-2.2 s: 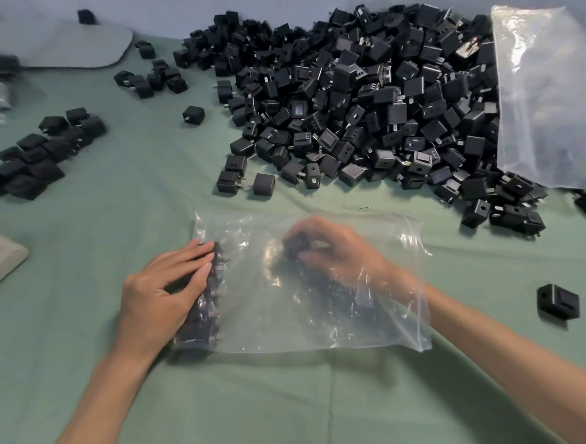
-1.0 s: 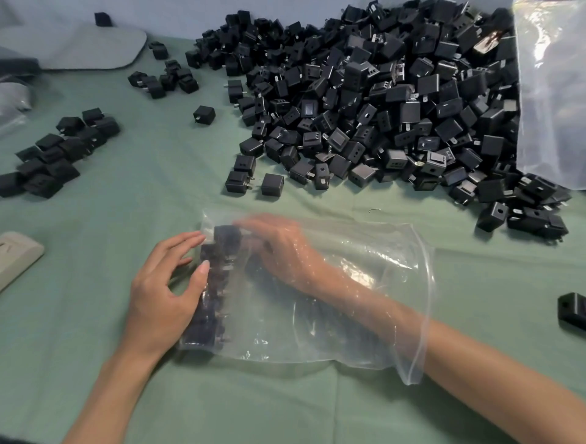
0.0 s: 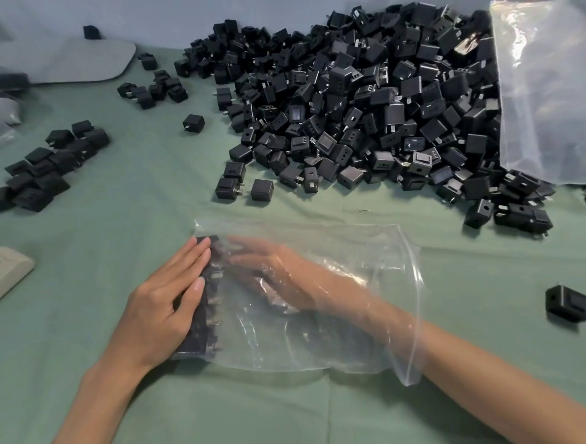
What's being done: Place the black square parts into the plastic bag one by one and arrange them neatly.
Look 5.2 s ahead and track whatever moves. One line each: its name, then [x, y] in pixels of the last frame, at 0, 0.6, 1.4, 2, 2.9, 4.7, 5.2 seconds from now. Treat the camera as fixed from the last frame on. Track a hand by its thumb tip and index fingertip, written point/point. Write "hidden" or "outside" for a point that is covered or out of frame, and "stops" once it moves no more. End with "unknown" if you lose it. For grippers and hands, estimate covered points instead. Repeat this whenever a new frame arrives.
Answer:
black charger plug: [310, 179] [310, 179] [434, 273] [321, 273] [254, 246] [238, 231] [231, 231]
left hand: [203, 278]/[209, 248] [208, 277]/[214, 250] [214, 277]/[220, 248] [213, 277]/[220, 247] [211, 276]/[217, 247] [234, 260]/[227, 243] [222, 257]/[219, 244]
right hand: [254, 252]/[237, 239] [371, 154]/[363, 155] [431, 290]/[399, 270] [324, 283]/[307, 251] [244, 251]/[234, 229] [249, 246]/[246, 219] [251, 239]/[244, 231]

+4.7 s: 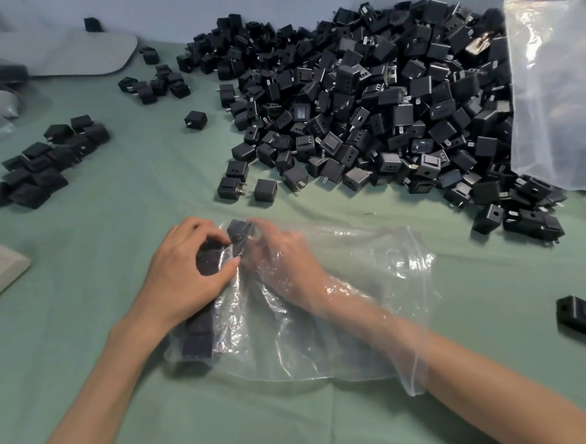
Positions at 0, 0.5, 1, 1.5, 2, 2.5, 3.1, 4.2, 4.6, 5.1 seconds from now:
black charger plug: [240, 233] [233, 233] [228, 232] [214, 232] [211, 231] [215, 229] [216, 230] [211, 231] stops
left hand: [235, 263]/[228, 245] [223, 259]/[220, 246] [212, 267]/[196, 234] [208, 271]/[198, 237] [197, 266]/[198, 232] [199, 264]/[203, 233] [196, 263]/[204, 233] [214, 272]/[196, 225] [197, 244]/[191, 198] [244, 266]/[235, 213]
right hand: [250, 248]/[248, 220] [253, 241]/[246, 232] [259, 250]/[235, 231] [253, 261]/[231, 223] [233, 265]/[224, 234] [239, 262]/[231, 251] [220, 262]/[221, 269] [222, 285]/[222, 230] [220, 282]/[221, 228] [234, 301]/[228, 244]

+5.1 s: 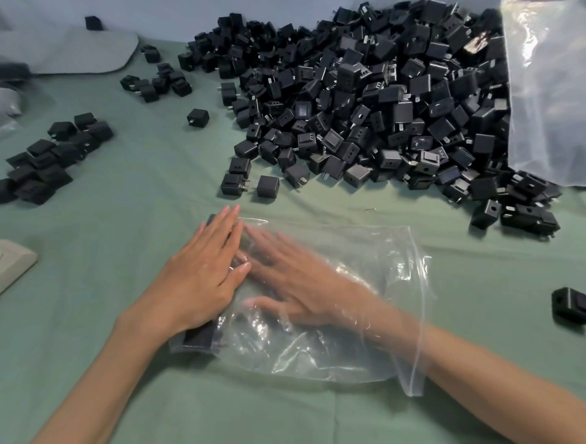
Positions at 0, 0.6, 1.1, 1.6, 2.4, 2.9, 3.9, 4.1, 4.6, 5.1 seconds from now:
black charger plug: [215, 221] [213, 221] [212, 221] [213, 221] [213, 221] [227, 224] stops
black charger plug: [268, 187] [268, 187] [276, 191] [421, 179] [341, 292] [258, 321] [243, 319] [250, 333] [237, 341] [235, 337]
left hand: [249, 259]/[239, 208] [249, 259]/[236, 207] [249, 260]/[240, 209] [251, 255]/[238, 207] [248, 247]/[239, 210] [240, 251]/[234, 213] [222, 289]/[225, 244] [223, 295]/[227, 247] [220, 294]/[222, 249] [228, 290]/[223, 244]
right hand: [239, 293]/[232, 238] [405, 164]/[397, 170] [271, 202]/[270, 181] [399, 193]/[398, 182] [318, 298]/[298, 268] [263, 319]/[241, 305] [236, 336]/[222, 321] [240, 336]/[227, 314] [219, 331]/[217, 311] [235, 346]/[214, 315]

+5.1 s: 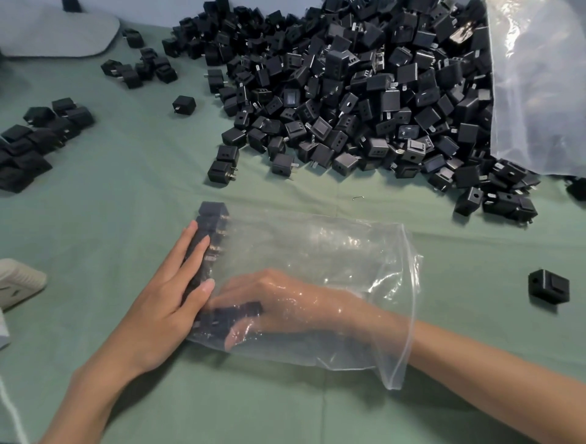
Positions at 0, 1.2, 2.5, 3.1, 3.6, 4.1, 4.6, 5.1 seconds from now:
clear plastic zip bag: [304, 290] [301, 286] [304, 266] [303, 259] [305, 254] [312, 248] [316, 246] [314, 243]
black charger plug: [211, 226] [215, 226] hidden hidden hidden hidden [224, 202] [224, 202]
black charger plug: [213, 210] [215, 210] [217, 200] [220, 194] [222, 192] [226, 185] stops
black charger plug: [224, 322] [230, 318] [229, 307] [233, 300] [235, 295] [241, 283] stops
black charger plug: [282, 165] [282, 165] [282, 165] [282, 168] [294, 162] [434, 239] [327, 248] [270, 247]
left hand: [217, 276]/[210, 231] [221, 276]/[208, 222] [230, 253]/[218, 208] [233, 247]/[220, 201] [235, 242]/[221, 198] [244, 236]/[228, 195] [233, 233]/[224, 197] [224, 223]/[227, 196]
right hand: [224, 331]/[203, 301] [231, 320]/[220, 297] [375, 261]/[351, 235] [279, 184]/[277, 170] [296, 170]/[287, 156] [406, 251]/[402, 248] [321, 265]/[310, 237] [275, 255]/[253, 229]

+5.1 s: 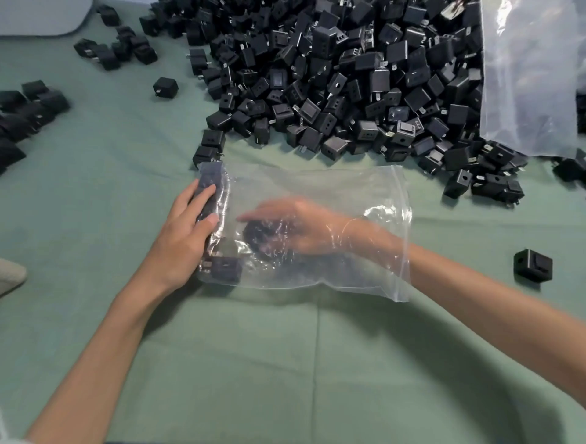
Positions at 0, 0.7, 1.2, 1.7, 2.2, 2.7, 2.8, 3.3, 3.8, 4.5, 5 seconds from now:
clear plastic zip bag: [304, 229] [304, 234] [304, 234] [304, 235] [304, 235] [310, 238] stops
black charger plug: [259, 233] [243, 248] [235, 246] [234, 246] [232, 249] [235, 258] stops
black charger plug: [335, 146] [335, 146] [335, 146] [335, 146] [335, 146] [335, 146] [335, 146] [336, 147] [350, 144] [427, 233] [312, 228]
left hand: [211, 210]/[213, 183] [208, 209]/[216, 182] [209, 212]/[215, 182] [210, 211]/[214, 183] [216, 209]/[215, 183] [235, 224]/[214, 181] [235, 223]/[213, 180] [237, 225]/[215, 180] [236, 228]/[215, 181] stops
right hand: [264, 241]/[241, 216] [240, 250]/[226, 235] [243, 241]/[233, 233] [242, 251]/[234, 237] [241, 255]/[231, 240] [287, 243]/[267, 231] [327, 244]/[310, 235] [332, 138]/[337, 133] [344, 156]/[347, 133] [426, 254]/[408, 222] [315, 249]/[296, 214]

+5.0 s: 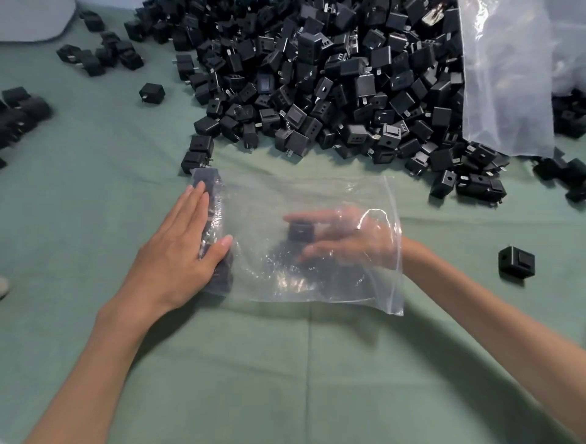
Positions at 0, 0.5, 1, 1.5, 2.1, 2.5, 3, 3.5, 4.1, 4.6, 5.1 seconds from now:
black charger plug: [301, 232] [227, 235] [224, 236] [220, 240] [224, 239] [219, 239] stops
black charger plug: [355, 135] [355, 135] [355, 135] [355, 135] [355, 135] [355, 135] [352, 132] [369, 120] [394, 240] [286, 224] [231, 217]
left hand: [227, 236]/[205, 184] [234, 243]/[205, 185] [239, 259]/[208, 185] [189, 210]/[201, 180] [230, 224]/[210, 181] [228, 224]/[201, 182] [229, 223]/[201, 182] [228, 223]/[201, 183] [229, 224]/[201, 183] [229, 226]/[203, 184] [230, 229]/[202, 181]
right hand: [305, 252]/[285, 217] [231, 235]/[218, 222] [229, 238]/[216, 223] [234, 240]/[234, 232] [243, 235]/[235, 232] [410, 234]/[397, 236] [342, 141]/[352, 117] [365, 133]/[367, 106] [389, 224]/[366, 228] [274, 230]/[264, 204] [230, 222]/[219, 199]

